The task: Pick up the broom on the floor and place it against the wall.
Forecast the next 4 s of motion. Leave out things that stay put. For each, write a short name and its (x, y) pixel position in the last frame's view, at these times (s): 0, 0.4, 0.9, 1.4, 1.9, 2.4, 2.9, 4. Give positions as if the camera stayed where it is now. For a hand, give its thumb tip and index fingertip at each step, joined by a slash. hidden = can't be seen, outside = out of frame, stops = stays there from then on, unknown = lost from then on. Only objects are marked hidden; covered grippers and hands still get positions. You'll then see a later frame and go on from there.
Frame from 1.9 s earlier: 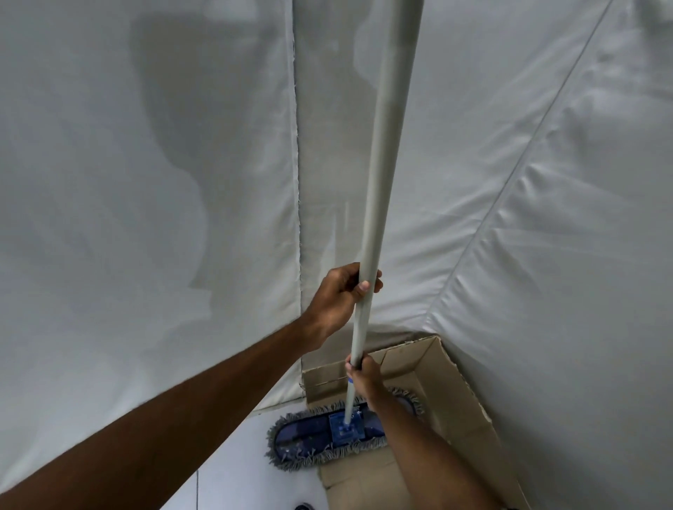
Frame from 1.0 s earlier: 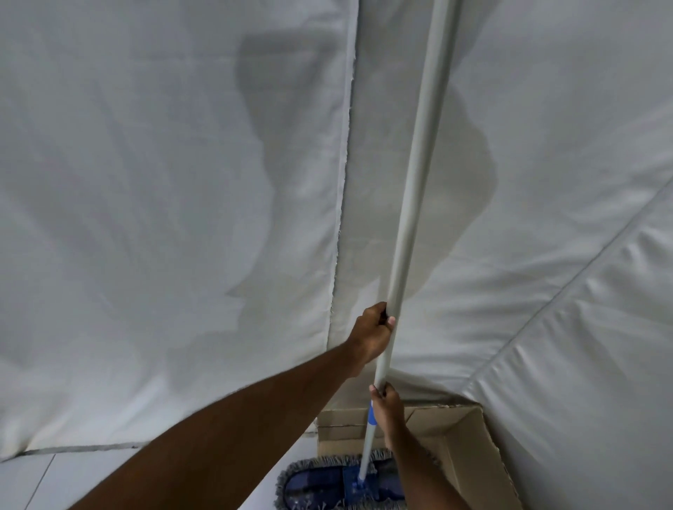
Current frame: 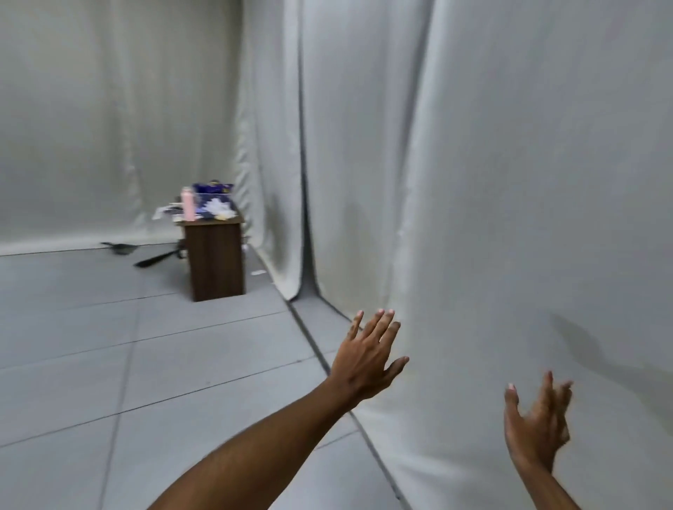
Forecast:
straw broom with striped handle: hidden outside outside outside outside outside (209, 489) outside
left hand: (407, 357)/(394, 324) (181, 361)/(167, 331) (56, 440)/(36, 418) outside outside outside (184, 468)/(195, 467) outside
right hand: (513, 392)/(548, 375) (259, 355)/(283, 324) (128, 423)/(151, 385) outside outside outside outside outside

